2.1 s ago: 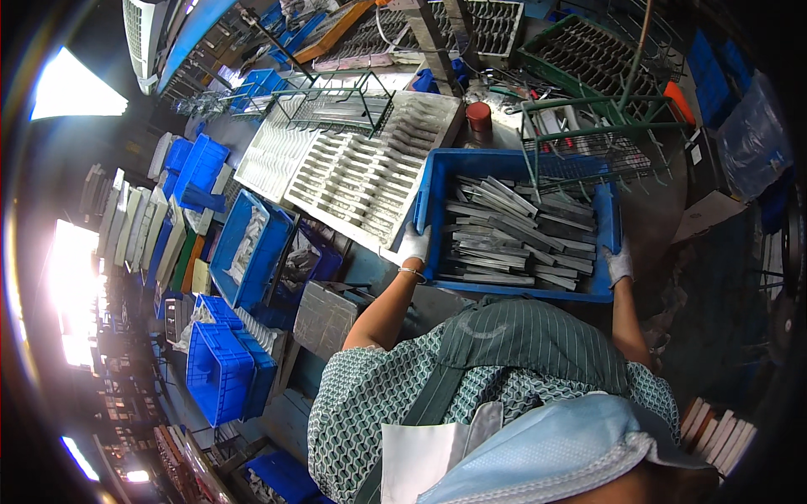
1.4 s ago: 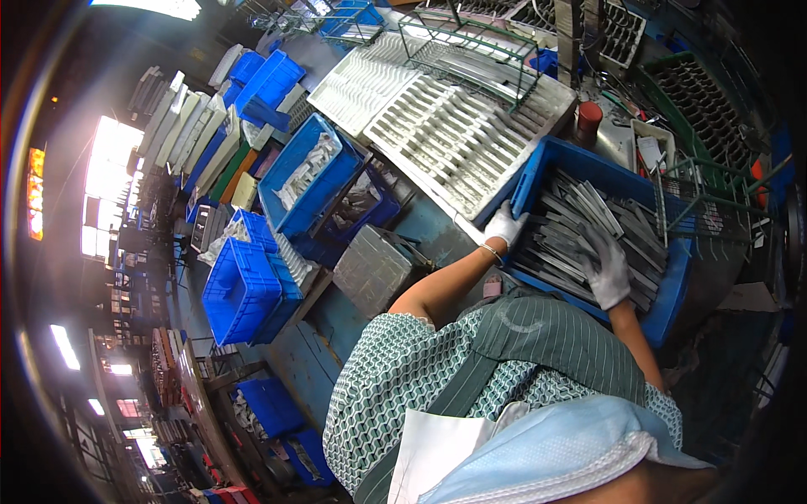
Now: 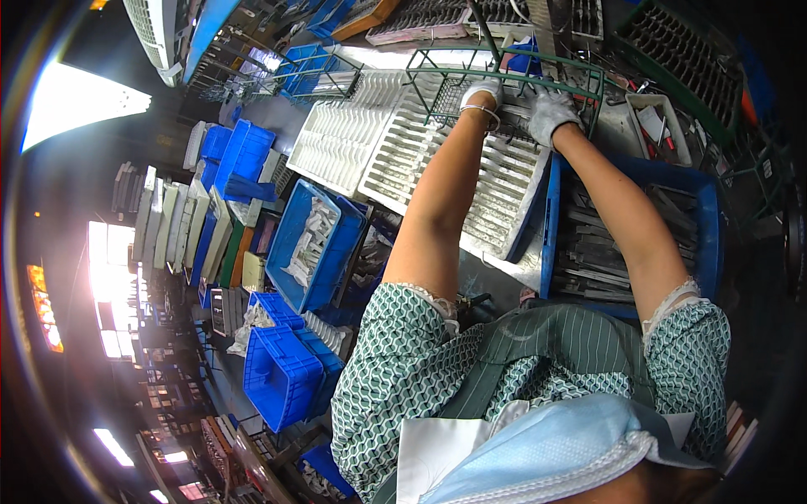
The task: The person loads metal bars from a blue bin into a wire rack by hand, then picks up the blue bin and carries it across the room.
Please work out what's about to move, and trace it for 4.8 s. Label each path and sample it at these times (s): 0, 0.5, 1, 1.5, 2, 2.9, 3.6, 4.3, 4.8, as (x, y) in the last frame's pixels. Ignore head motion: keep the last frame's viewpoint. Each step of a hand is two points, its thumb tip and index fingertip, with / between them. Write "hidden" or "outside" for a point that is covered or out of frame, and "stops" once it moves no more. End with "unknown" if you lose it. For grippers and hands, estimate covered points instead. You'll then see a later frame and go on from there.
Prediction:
bunch of grey metal bars: (514, 113) (520, 105) (525, 116) (583, 253) hidden hidden hidden hidden hidden
bunch of grey metal bars: hidden hidden hidden (565, 132) (565, 127) (586, 120) (579, 248) (583, 200) hidden
green wire basket: (504, 91) (504, 91) (523, 114) (538, 118) (553, 111) (569, 108) (577, 127) (597, 133) (644, 146)
left hand: (493, 79)/(488, 84) (471, 65)/(496, 69) (480, 87)/(470, 94) (507, 90)/(492, 93) (546, 91)/(527, 102) (549, 67)/(571, 76) (552, 93)/(538, 97) (589, 126)/(575, 116) (545, 223)/(522, 205)
right hand: (521, 122)/(521, 84) (525, 123)/(529, 101) (541, 120)/(533, 109) (597, 263)/(577, 238) (592, 133)/(584, 115) (583, 128)/(582, 101) (567, 269)/(554, 253) (588, 213)/(575, 188) (697, 248)/(719, 229)

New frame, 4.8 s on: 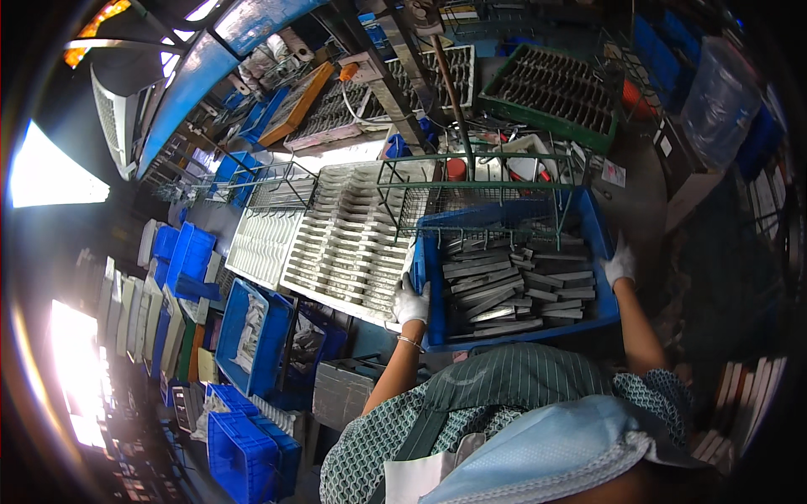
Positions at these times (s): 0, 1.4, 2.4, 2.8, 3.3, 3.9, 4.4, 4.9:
left hand: (431, 280)/(410, 270) (434, 283)/(414, 280) (424, 284)/(406, 281) (424, 285)/(406, 281) (422, 284)/(404, 281) (423, 283)/(410, 279) (374, 251)/(370, 246) (344, 184)/(338, 189)
right hand: (601, 258)/(620, 232) (602, 256)/(611, 245) (596, 254)/(605, 242) (591, 260)/(603, 252) (590, 259)/(604, 252) (592, 259)/(606, 239) (434, 278)/(417, 262) (359, 209)/(359, 181)

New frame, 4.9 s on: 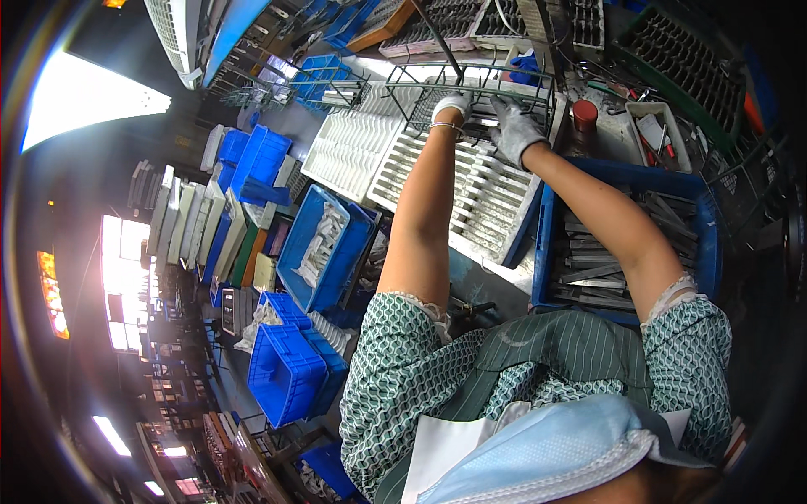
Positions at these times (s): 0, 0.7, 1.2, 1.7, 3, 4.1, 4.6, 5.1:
bunch of grey metal bars: (484, 118) (522, 121) (522, 121) (576, 247) hidden hidden hidden hidden
bunch of grey metal bars: hidden hidden hidden (566, 133) (576, 149) (577, 250) (597, 224) hidden
green wire basket: (470, 101) (470, 101) (517, 114) (542, 118) (575, 129) (600, 144) (624, 153) (632, 145)
left hand: (474, 97)/(463, 101) (494, 79)/(507, 84) (483, 98)/(480, 104) (499, 100)/(498, 101) (585, 110)/(578, 123) (572, 111)/(562, 109) (599, 126)/(587, 129) (613, 129)/(600, 126)
right hand: (495, 129)/(500, 98) (529, 135)/(535, 97) (544, 140)/(536, 104) (583, 249)/(569, 227) (577, 153)/(581, 129) (563, 265)/(547, 251) (597, 221)/(591, 207) (651, 159)/(647, 153)

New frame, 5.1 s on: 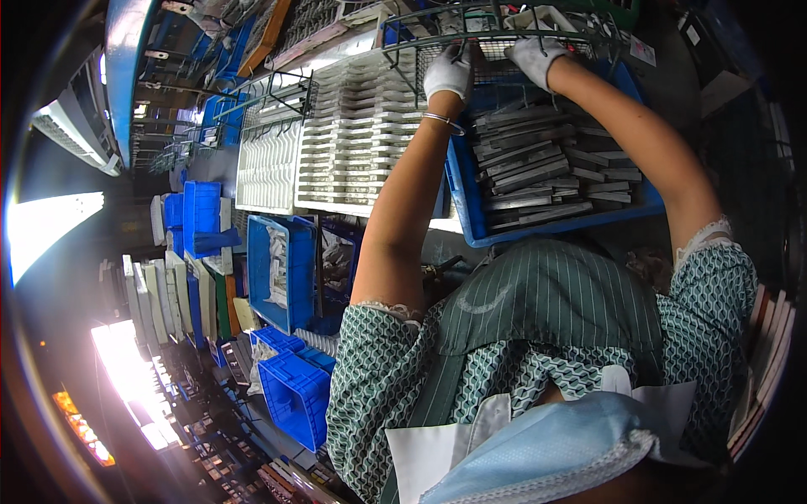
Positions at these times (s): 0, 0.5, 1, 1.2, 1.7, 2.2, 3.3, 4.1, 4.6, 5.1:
green wire basket: (502, 53) (509, 61) (556, 59) (699, 42) stops
left hand: (472, 47)/(462, 51) (473, 44)/(463, 46) (501, 60)/(492, 52) (490, 127)/(483, 112) (454, 174)/(435, 181) stops
right hand: (530, 57)/(524, 54) (537, 172)/(504, 168) (613, 125)/(614, 99) (638, 117)/(648, 96) (631, 127)/(643, 110) stops

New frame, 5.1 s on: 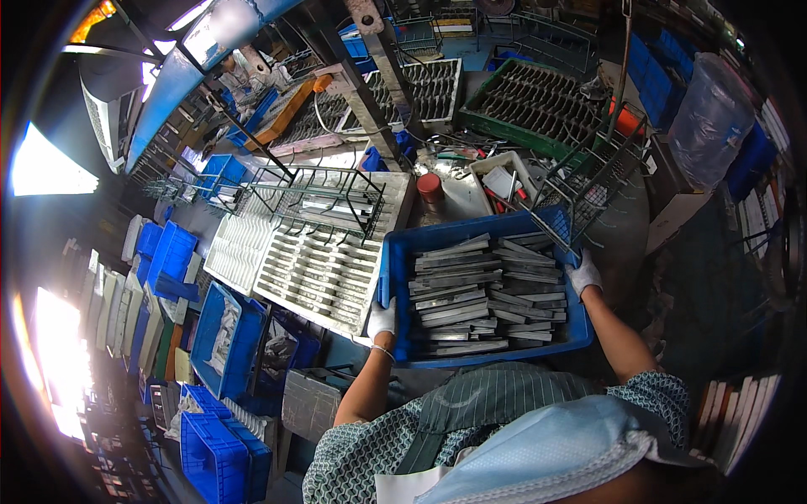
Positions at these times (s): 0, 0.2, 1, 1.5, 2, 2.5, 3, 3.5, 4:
bunch of grey metal bars: (334, 214) (334, 214) (334, 214) (334, 214) (334, 214) (334, 214) (334, 214) (354, 230) (388, 221)
left hand: (394, 299)/(379, 303) (394, 298)/(380, 303) (393, 298)/(375, 298) (395, 297)/(377, 299) (399, 295)/(384, 301) (399, 296)/(387, 305) (399, 294)/(389, 303) (375, 193)/(369, 195) (415, 181)/(417, 186)
right hand: (567, 267)/(583, 248) (567, 265)/(584, 247) (424, 355)/(418, 330) (421, 372)/(413, 347) (418, 382)/(410, 355) (434, 366)/(424, 355) (414, 266)/(397, 238) (420, 219)/(430, 191) (444, 224)/(444, 185)

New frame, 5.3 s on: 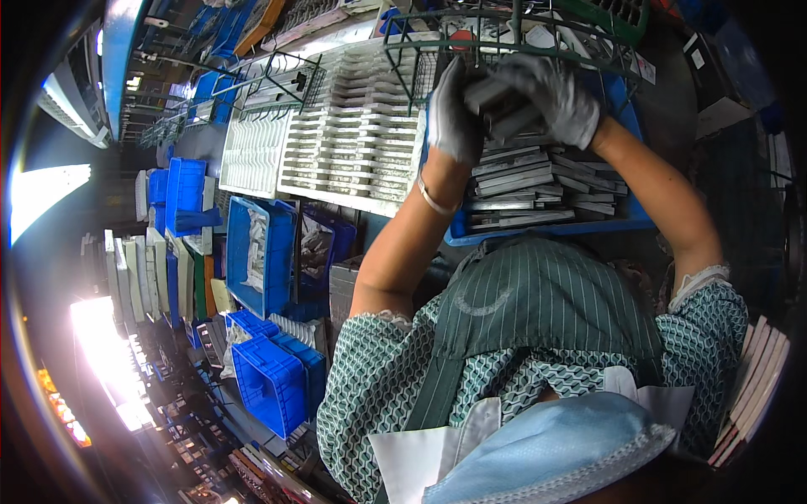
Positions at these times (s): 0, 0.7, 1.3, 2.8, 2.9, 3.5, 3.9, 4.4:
bunch of grey metal bars: (504, 103) (584, 100) (567, 190) hidden hidden hidden hidden hidden
bunch of grey metal bars: hidden hidden (583, 97) (590, 71) (594, 71) (597, 75) (618, 53) (568, 194)
left hand: (467, 72)/(485, 70) (413, 135)/(456, 119) (536, 165)/(560, 175) (584, 36)/(595, 53) (593, 49)/(594, 61) (619, 107)/(600, 106) (633, 111)/(612, 99) (638, 106)/(630, 93)
right hand: (527, 105)/(498, 71) (511, 143)/(469, 142) (580, 205)/(555, 166) (608, 89)/(591, 52) (609, 89)/(592, 53) (620, 93)/(598, 61) (628, 73)/(614, 41) (588, 204)/(572, 171)

